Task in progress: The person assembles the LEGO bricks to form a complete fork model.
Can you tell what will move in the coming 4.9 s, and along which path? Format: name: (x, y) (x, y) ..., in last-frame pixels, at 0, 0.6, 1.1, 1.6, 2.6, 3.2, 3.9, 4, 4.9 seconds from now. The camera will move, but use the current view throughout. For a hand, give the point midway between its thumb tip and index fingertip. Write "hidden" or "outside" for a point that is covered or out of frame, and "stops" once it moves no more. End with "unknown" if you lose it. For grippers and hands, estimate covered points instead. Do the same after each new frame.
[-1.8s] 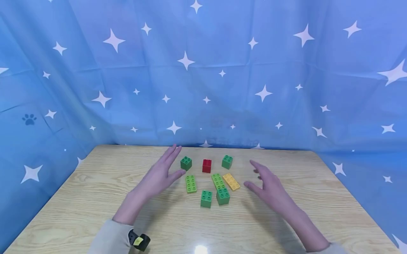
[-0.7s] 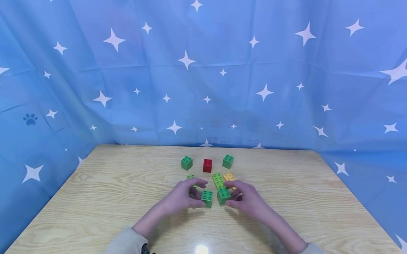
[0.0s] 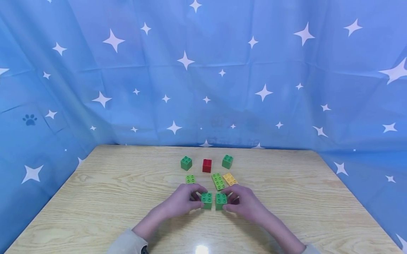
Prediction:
green square brick: (221, 201) (218, 204) (213, 209) (212, 209) hidden (211, 208) stops
left hand: (211, 200) (210, 194) (215, 198) (217, 197) (218, 197) (219, 196) (218, 200) (216, 199) (214, 203)
right hand: (226, 201) (223, 204) (220, 206) (219, 206) unknown

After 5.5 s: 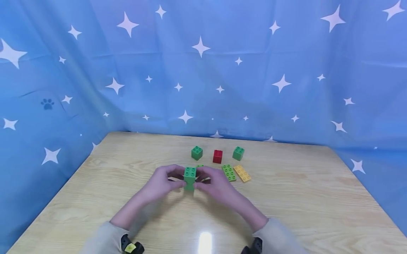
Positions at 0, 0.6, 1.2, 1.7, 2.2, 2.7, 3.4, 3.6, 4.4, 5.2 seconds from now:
green square brick: (189, 175) (160, 170) stops
green square brick: (189, 186) (162, 181) stops
lime green flat plate: (200, 167) (200, 167) (200, 167) (200, 167) (200, 167) (200, 167) (203, 175) (203, 178) (202, 185) (208, 193)
lime green flat plate: (229, 173) (229, 173) (229, 173) (229, 173) (230, 173) (230, 172) (229, 173) (228, 174) (228, 184) (228, 193)
left hand: (193, 179) (164, 173) (159, 172) (154, 161) (173, 159) (206, 168) (208, 174) (206, 176) (206, 186) (213, 194)
right hand: (197, 180) (168, 173) (164, 173) (190, 169) (224, 166) (237, 175) (235, 176) (235, 180) (238, 186) (237, 195)

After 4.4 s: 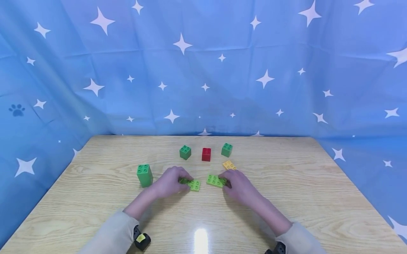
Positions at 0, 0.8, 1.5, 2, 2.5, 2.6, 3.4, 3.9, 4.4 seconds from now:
lime green flat plate: (191, 184) (197, 192) stops
lime green flat plate: (217, 181) (218, 191) stops
green square brick: (226, 150) (226, 150) (226, 150) (226, 150) (226, 150) (226, 150) (226, 150) (227, 150) (230, 158)
left hand: (196, 185) (203, 193) (205, 193) (204, 192) (204, 193) (203, 193) (199, 191) stops
right hand: (227, 183) (227, 192) (226, 193) (226, 194) (225, 192) (226, 188) (234, 147) (234, 148) (238, 158)

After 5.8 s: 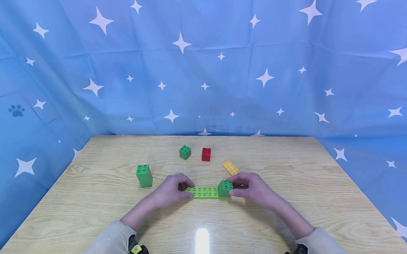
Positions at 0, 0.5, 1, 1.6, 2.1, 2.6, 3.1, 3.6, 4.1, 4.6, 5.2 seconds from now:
red square brick: (206, 155) (206, 155) (206, 155) (206, 155) (206, 155) (206, 155) (206, 154) (205, 156) (205, 161) (208, 180) (209, 187)
right hand: (233, 188) (232, 188) (229, 189) (229, 190) (227, 171) (220, 153) (213, 150) (211, 153) (213, 160) (215, 180) (215, 187)

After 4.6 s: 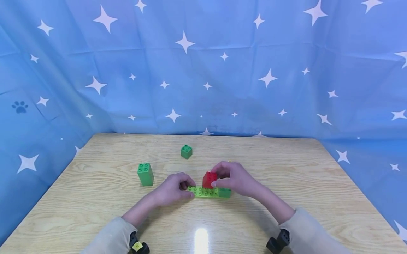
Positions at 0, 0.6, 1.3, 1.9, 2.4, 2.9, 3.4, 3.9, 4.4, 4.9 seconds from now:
red square brick: (210, 180) (211, 187) stops
left hand: (200, 192) (200, 192) (200, 192) (200, 191) (200, 191) (200, 191) (197, 175) (189, 151) (192, 150) (190, 156)
right hand: (216, 180) (216, 187) stops

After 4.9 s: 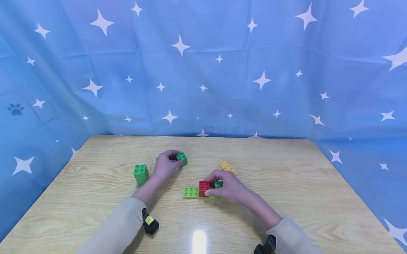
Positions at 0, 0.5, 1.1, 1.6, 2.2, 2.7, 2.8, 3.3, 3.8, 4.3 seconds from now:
green square brick: (182, 159) (183, 174) (186, 188) (186, 188) (187, 187) stops
left hand: (186, 157) (187, 173) (189, 185) (190, 185) (192, 186) (193, 186) (194, 186) (195, 186) (194, 186) (203, 182)

